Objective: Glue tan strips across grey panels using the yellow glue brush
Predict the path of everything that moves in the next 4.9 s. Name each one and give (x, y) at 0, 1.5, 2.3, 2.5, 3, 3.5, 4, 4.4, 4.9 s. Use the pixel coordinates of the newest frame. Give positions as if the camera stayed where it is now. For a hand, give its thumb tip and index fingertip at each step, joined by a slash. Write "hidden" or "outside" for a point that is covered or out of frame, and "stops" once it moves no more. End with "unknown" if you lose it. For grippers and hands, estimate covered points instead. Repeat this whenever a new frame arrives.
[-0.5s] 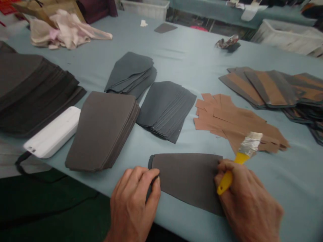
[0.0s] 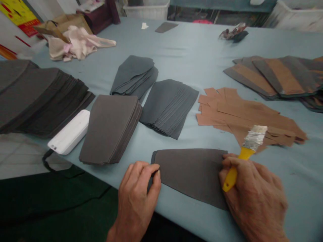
yellow glue brush: (244, 158) (221, 164) (235, 165) (232, 163) (233, 161) (233, 175) (239, 158) (276, 165) (279, 172)
left hand: (155, 170)/(159, 168) (206, 179)/(198, 152) (203, 176)/(198, 151) (212, 178)/(208, 152) (205, 173)/(201, 149) (201, 172)/(200, 150) (204, 173)/(200, 150) (232, 182)/(221, 152) (245, 183)/(225, 151)
right hand: (227, 168)/(223, 164) (218, 169)/(211, 172) (221, 166)/(219, 168) (223, 167)/(218, 167) (223, 166)/(218, 166) (209, 179)/(213, 177) (222, 161)/(219, 162) (247, 163)/(246, 163) (249, 169)/(255, 172)

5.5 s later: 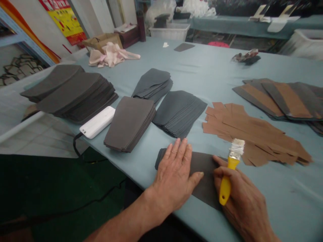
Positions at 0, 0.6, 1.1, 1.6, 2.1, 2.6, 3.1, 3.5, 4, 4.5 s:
yellow glue brush: (231, 171) (241, 172) (212, 167) (189, 158) (192, 154) (189, 159) (190, 161) (192, 161) (209, 164) (194, 157)
left hand: (203, 173)/(190, 145) (208, 191)/(199, 158) (223, 214)/(211, 176) (218, 195)/(217, 164) (218, 196)/(218, 170) (217, 205)/(222, 180) (217, 198)/(220, 170) (218, 200)/(221, 173) (224, 209)/(215, 167) (222, 203)/(222, 170)
right hand: (215, 175)/(214, 175) (219, 175)/(223, 172) (218, 160)/(203, 163) (182, 146)/(180, 160) (182, 145)/(180, 154) (182, 147)/(180, 162) (181, 153)/(179, 162) (184, 153)/(180, 162) (202, 153)/(194, 161) (186, 146)/(182, 157)

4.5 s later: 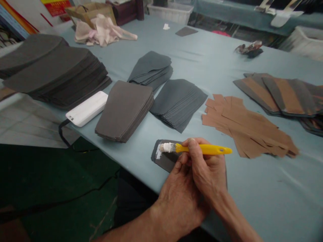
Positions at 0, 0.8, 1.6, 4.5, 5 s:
yellow glue brush: (194, 149) (197, 151) (220, 164) (279, 100) outside
tan strip: hidden hidden hidden (255, 105) outside
left hand: (217, 193)/(220, 162) (217, 192)/(218, 159) (219, 201)/(210, 161) unknown
right hand: (187, 137)/(181, 148) (192, 140)/(185, 148) (208, 153)/(201, 159) (252, 103)/(257, 97) outside

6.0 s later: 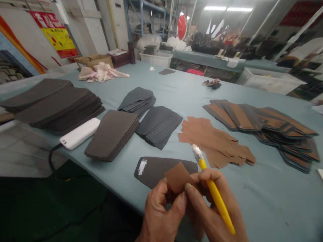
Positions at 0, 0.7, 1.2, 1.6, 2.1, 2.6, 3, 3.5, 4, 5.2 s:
yellow glue brush: (211, 186) (181, 166) (167, 165) (164, 163) (163, 160) (163, 160) (160, 162) (160, 160) stops
tan strip: (188, 196) (168, 181) (158, 179) (157, 175) (160, 171) (160, 171) (154, 172) (158, 171) (159, 172) (160, 173)
left hand: (189, 191)/(189, 186) (155, 199)/(159, 200) (152, 200)/(157, 199) (152, 200)/(156, 199) (151, 199)/(156, 198) (151, 198)/(155, 197) (152, 198)/(157, 198) (152, 199)/(157, 198) (151, 198)/(156, 198) (149, 198)/(154, 195)
right hand: (189, 184)/(197, 184) (166, 170)/(171, 169) (155, 168)/(158, 170) (155, 166)/(157, 168) (154, 165)/(156, 166) (155, 165)/(155, 166) (152, 167)/(153, 168) (153, 165)/(154, 166) (155, 167)/(153, 168) (154, 165)/(153, 169)

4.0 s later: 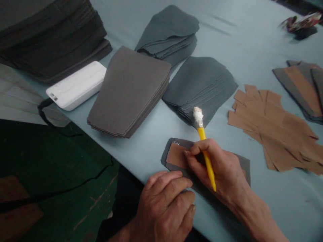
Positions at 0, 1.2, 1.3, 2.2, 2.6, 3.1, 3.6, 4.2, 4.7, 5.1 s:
yellow glue brush: (205, 148) (203, 146) (203, 146) (200, 145) (277, 171) (312, 188) (315, 190) outside outside outside
tan strip: (203, 167) (207, 169) (208, 169) (215, 167) (220, 170) (235, 177) (226, 173) (233, 177) (219, 170) (219, 169)
left hand: (190, 200)/(195, 199) (188, 201)/(197, 200) (184, 192)/(195, 189) (178, 162)/(184, 153) (177, 162)/(187, 154) (213, 181)/(224, 176) (232, 184)/(241, 179) (242, 180)/(241, 188) (239, 178)/(241, 189) (238, 177)/(240, 189)
right hand: (192, 155)/(193, 158) (191, 153)/(192, 160) (189, 153)/(192, 160) (189, 152)/(190, 156) (248, 170)/(259, 175) (277, 177)/(285, 186) (286, 180)/(290, 186) (321, 186)/(291, 185) outside/(317, 206) outside/(314, 213)

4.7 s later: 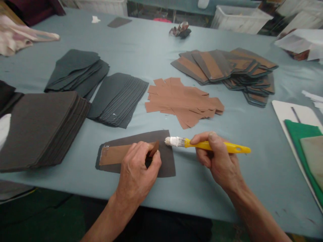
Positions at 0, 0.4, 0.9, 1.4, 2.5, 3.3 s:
yellow glue brush: (207, 145) (204, 148) (214, 150) (230, 146) (210, 152) (210, 156)
left hand: (153, 151)/(155, 158) (153, 150)/(154, 158) (153, 150)/(155, 158) (166, 158)/(161, 153) (162, 164)/(168, 152) (168, 166)/(174, 154)
right hand: (210, 130)/(190, 143) (208, 132)/(191, 148) (214, 133)/(199, 147) (234, 128)/(218, 141) (211, 147)/(197, 147) (207, 147)/(197, 148)

